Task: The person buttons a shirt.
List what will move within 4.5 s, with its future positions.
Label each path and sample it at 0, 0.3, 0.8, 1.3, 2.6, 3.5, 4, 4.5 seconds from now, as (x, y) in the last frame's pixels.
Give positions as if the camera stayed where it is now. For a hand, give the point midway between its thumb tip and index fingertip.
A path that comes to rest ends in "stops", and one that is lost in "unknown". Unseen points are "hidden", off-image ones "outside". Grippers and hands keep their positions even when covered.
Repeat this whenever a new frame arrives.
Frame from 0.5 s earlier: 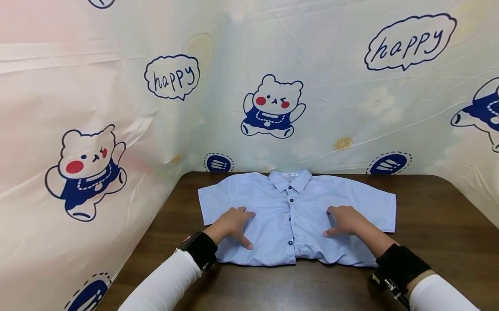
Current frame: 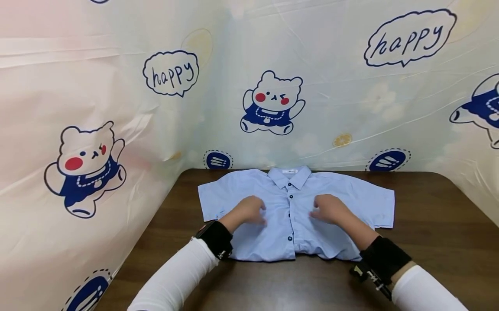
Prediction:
left hand: (259, 220) (278, 216) (279, 219) (286, 216) (287, 213) (285, 218) (285, 218) (281, 222)
right hand: (306, 215) (285, 221) (293, 219) (290, 213) (289, 220) stops

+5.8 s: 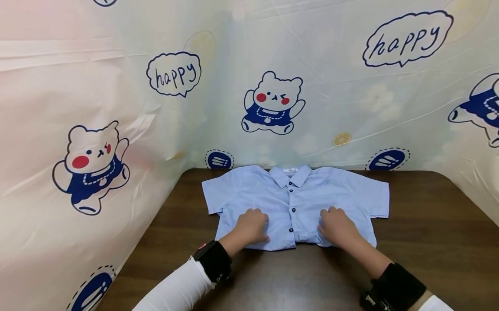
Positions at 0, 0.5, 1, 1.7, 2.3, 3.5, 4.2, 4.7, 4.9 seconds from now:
left hand: (261, 234) (283, 234) (280, 235) (278, 238) (287, 233) (287, 233) (288, 230) (287, 227) (286, 226)
right hand: (312, 227) (291, 238) (293, 235) (290, 234) (290, 227) stops

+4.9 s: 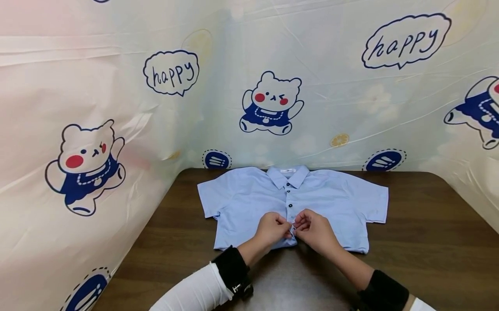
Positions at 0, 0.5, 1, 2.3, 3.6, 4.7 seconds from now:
light blue button-up shirt: (292, 208) (291, 208) (291, 207) (292, 211) (295, 226) (294, 227)
left hand: (284, 227) (282, 227) (282, 225) (245, 241) (209, 212) (226, 188)
right hand: (288, 228) (287, 229) (288, 229) (326, 242) (374, 211) (341, 189)

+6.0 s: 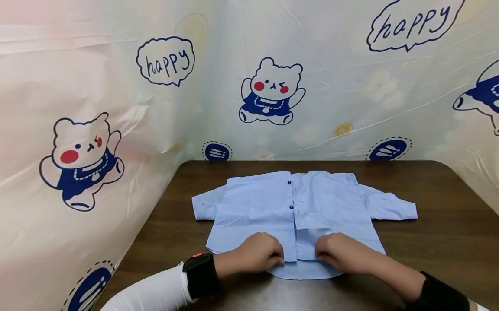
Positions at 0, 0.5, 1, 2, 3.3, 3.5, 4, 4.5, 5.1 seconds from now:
left hand: (275, 264) (268, 274) (274, 248) (277, 193) (288, 191) stops
right hand: (312, 261) (323, 275) (303, 237) (288, 205) (290, 187) (289, 187) (289, 192) (288, 195) (290, 190)

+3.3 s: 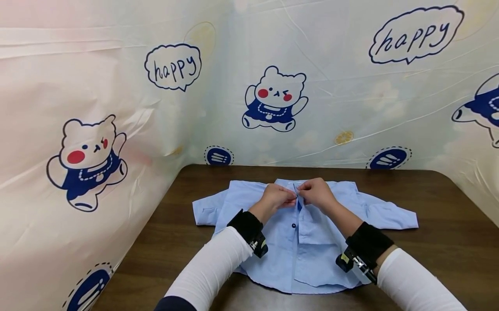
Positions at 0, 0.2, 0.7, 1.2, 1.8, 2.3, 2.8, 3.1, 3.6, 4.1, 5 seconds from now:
left hand: (290, 196) (289, 196) (288, 196) (288, 193) (288, 193) (288, 195) (284, 212) (285, 226) (285, 227) (286, 224) (289, 218)
right hand: (291, 192) (291, 192) (291, 197) (290, 201) (292, 195) (292, 196) (293, 213) (292, 229) (295, 224) (293, 224) (290, 225)

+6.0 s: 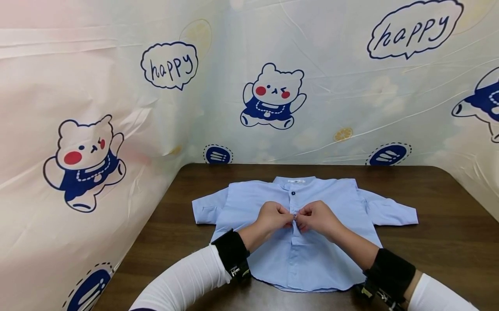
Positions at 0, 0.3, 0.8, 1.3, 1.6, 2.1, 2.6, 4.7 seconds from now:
light blue button-up shirt: (296, 229) (296, 230) (296, 229) (295, 231) (294, 228) (292, 217) (292, 215) (297, 216)
left hand: (286, 220) (285, 220) (285, 220) (251, 200) (245, 212) (244, 205) (240, 183) (220, 248)
right hand: (288, 220) (288, 220) (289, 220) (316, 203) (324, 214) (324, 204) unknown

